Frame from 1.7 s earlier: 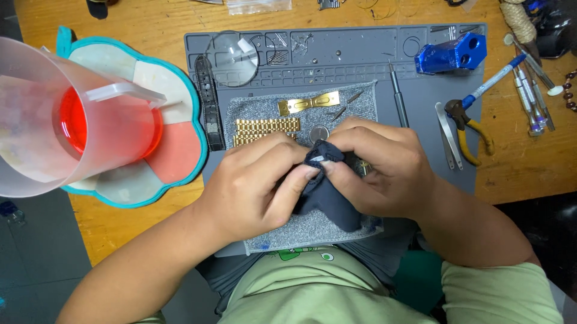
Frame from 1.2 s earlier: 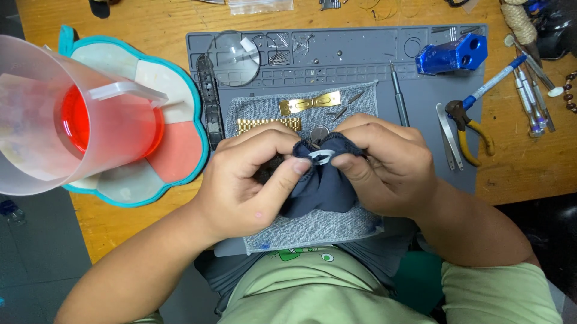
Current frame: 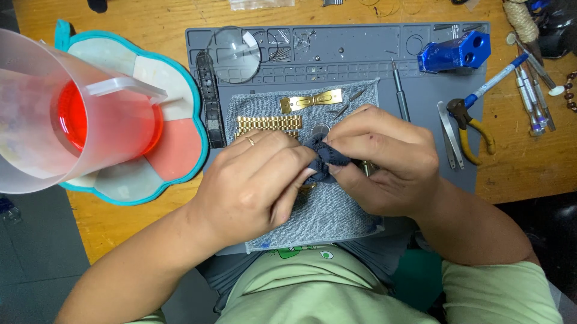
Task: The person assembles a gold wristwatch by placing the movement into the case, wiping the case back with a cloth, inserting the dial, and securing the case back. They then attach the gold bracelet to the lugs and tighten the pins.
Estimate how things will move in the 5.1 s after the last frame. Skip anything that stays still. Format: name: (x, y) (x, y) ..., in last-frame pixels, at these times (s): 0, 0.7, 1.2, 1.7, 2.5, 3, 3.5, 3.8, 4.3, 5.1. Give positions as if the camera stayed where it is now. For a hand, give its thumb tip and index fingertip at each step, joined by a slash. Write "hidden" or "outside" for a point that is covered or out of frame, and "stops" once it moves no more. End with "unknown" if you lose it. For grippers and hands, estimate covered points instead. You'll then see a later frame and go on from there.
dark navy cleaning cloth: (325, 161) (322, 172) (325, 185) (324, 189) (342, 183) (353, 197) (444, 137) (492, 106) stops
white plastic spacer ring: (318, 152) (317, 154) (325, 160) (325, 157) (340, 144) (323, 178) (328, 161) (325, 167) (327, 113) (321, 153)
gold watch case: (307, 187) (307, 187) (307, 187) (307, 187) (307, 187) (307, 187) (307, 187) (307, 187) (308, 176) (318, 153)
left hand: (309, 169)/(310, 156) (307, 165)/(299, 164) (311, 173)/(301, 174) (310, 171)/(300, 171) (312, 175)/(313, 170) (332, 190)/(337, 155) (333, 177)/(336, 144) (339, 178)/(325, 154) (313, 185)/(289, 167) (310, 169)/(323, 153)
right hand: (333, 164)/(330, 150) (334, 165)/(325, 145) (345, 159)/(331, 155) (345, 162)/(334, 151) (347, 154)/(341, 149) (339, 182)/(346, 176) unknown

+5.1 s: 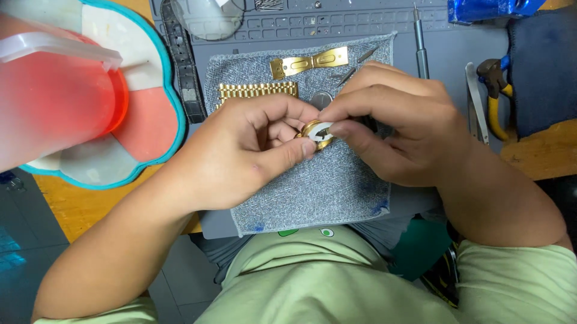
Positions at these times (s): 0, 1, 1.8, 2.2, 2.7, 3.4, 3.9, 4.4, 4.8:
white plastic spacer ring: (321, 132) (317, 127) (317, 117) (318, 117) (304, 107) (304, 137) (310, 112) (314, 112) (318, 112)
gold watch case: (316, 134) (317, 126) (316, 115) (318, 116) (305, 106) (305, 136) (310, 111) (315, 109) (315, 112)
left hand: (307, 151)/(324, 132) (305, 142)/(325, 116) (307, 130)/(317, 116) (308, 133)/(320, 120) (294, 120)/(301, 109) (295, 145)/(309, 122) (298, 126)/(304, 106) (306, 139)/(307, 115) (305, 137)/(325, 82)
right hand: (334, 129)/(328, 120) (326, 125)/(327, 96) (329, 131)/(328, 99) (326, 134)/(324, 97) (357, 194)/(377, 162) (367, 314)/(369, 308) (329, 130)/(331, 113) (323, 131)/(327, 109) (327, 133)/(340, 117)

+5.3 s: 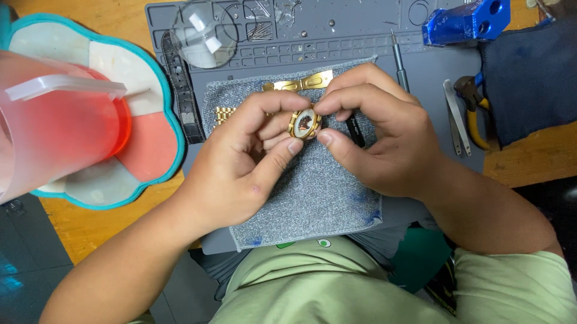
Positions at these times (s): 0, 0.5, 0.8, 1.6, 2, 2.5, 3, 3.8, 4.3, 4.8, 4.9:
white plastic spacer ring: (305, 123) (311, 133) (314, 137) (320, 167) (316, 162) stops
gold watch case: (305, 123) (306, 133) (309, 138) (279, 90) (286, 97) (295, 113) (306, 126) (304, 128) (306, 130) (309, 138) (312, 139)
left hand: (295, 147)/(303, 104) (300, 152)/(315, 112) (301, 156)/(314, 119) (275, 117)/(269, 64) (281, 125)/(279, 71) (285, 125)/(292, 87) (298, 140)/(303, 105) (299, 143)/(308, 119) (299, 145)/(308, 123) (304, 152)/(315, 129) (305, 153)/(317, 129)
right hand: (325, 138)/(319, 113) (322, 139)/(322, 123) (329, 137)/(329, 131) (333, 174)/(324, 169) (330, 130)/(314, 126) (330, 127)/(332, 125) (321, 135)/(322, 133) (317, 138)/(318, 133) (319, 143)/(320, 136) (324, 151)/(326, 139) (326, 153)/(331, 129)

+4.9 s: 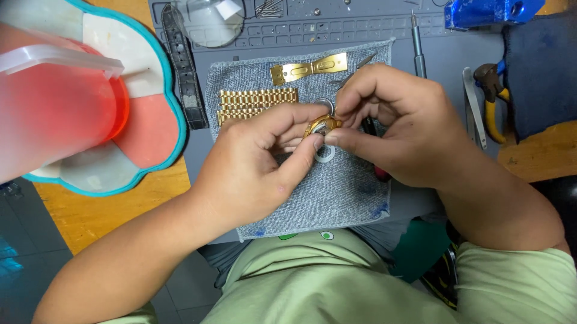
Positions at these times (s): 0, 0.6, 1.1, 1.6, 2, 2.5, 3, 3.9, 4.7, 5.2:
white plastic spacer ring: (325, 153) (325, 153) (325, 153) (323, 156) (338, 115) (324, 120) (320, 124) (322, 123) (333, 118) hidden
gold watch case: (321, 128) (326, 132) (315, 124) (287, 95) (321, 114) (323, 118) (318, 121) (320, 122) (332, 113) (337, 121)
left hand: (314, 143)/(327, 117) (316, 145)/(331, 117) (313, 143)/(321, 107) (291, 110)/(292, 74) (300, 136)/(322, 92) (312, 143)/(328, 102) (312, 145)/(327, 101) (310, 140)/(324, 105) (317, 133)/(322, 112) (320, 138)/(325, 128)
right hand: (334, 143)/(341, 116) (334, 147)/(339, 112) (336, 138)/(348, 109) (330, 164)/(326, 152) (333, 125)/(348, 105) (321, 129)/(340, 102) (325, 123)/(340, 109) (338, 126)/(337, 112) (341, 126)/(344, 114) (338, 132)/(341, 120)

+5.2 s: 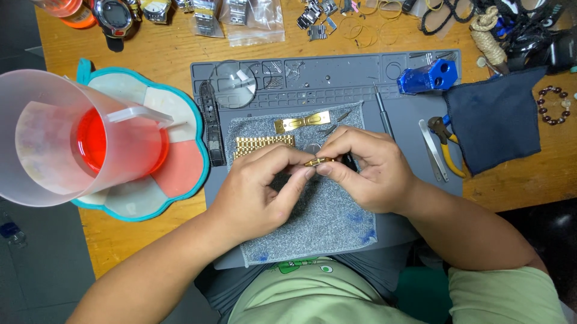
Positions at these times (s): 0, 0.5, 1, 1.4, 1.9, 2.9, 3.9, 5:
white plastic spacer ring: hidden hidden hidden (316, 161) (292, 147) (310, 152) (284, 135) (290, 127)
gold watch case: (318, 162) (316, 160) (319, 161) (316, 159) (292, 147) (310, 152) (284, 135) (290, 127)
round silver case back: (314, 157) (314, 157) (314, 157) (314, 157) (314, 157) hidden hidden (321, 131)
black brush with pink bristles: (350, 162) (350, 162) (350, 162) (350, 162) (350, 162) (369, 136) hidden hidden
left hand: (307, 173)/(310, 166) (305, 170)/(304, 166) (308, 171)/(305, 168) (307, 172)/(306, 162) (287, 150)/(290, 145) (293, 146)/(318, 136) (294, 145)/(297, 119) (279, 132)/(294, 107)
right hand: (321, 171)/(321, 162) (324, 175)/(317, 154) (323, 169)/(322, 155) (323, 170)/(321, 156) (390, 136)/(394, 122) (364, 142)/(377, 126) (323, 158)/(322, 147) (330, 140)/(332, 115)

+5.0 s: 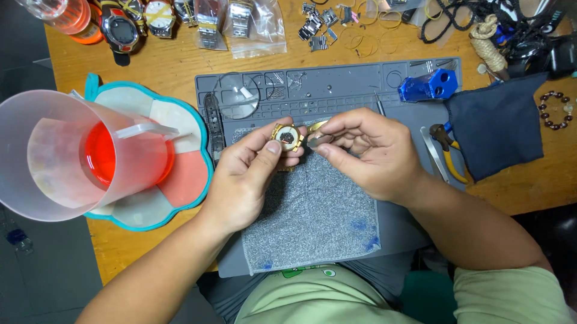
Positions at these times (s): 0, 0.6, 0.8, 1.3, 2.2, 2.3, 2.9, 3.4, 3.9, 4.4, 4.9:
white plastic spacer ring: (287, 138) (291, 137) (292, 138) (292, 137) (292, 143) (292, 144) (293, 147) (281, 149) (264, 134) (287, 147) (309, 195)
gold watch case: (287, 138) (291, 137) (292, 138) (292, 137) (292, 143) (292, 144) (293, 147) (282, 149) (265, 135) (287, 147) (309, 195)
round silver case back: (316, 141) (328, 147) (325, 147) (322, 149) (315, 161) (315, 161) (315, 163) (294, 234) (302, 195) (311, 153) (322, 144)
left hand: (276, 143)/(291, 119) (281, 151)/(292, 121) (283, 153)/(292, 122) (283, 151)/(292, 120) (299, 178)/(293, 126) (298, 179)/(294, 127) (298, 180)/(296, 131) (279, 154)/(287, 136) (266, 139)/(271, 116) (285, 156)/(290, 127) (306, 202)/(316, 190)
right hand: (325, 150)/(326, 126) (333, 153)/(337, 152) (330, 151)/(336, 150) (328, 154)/(336, 147) (318, 160)/(330, 148) (319, 160)/(333, 147) (322, 170)/(330, 162) (303, 164)/(306, 156) (317, 249)/(317, 238) (325, 179)/(313, 150) (327, 157)/(331, 144)

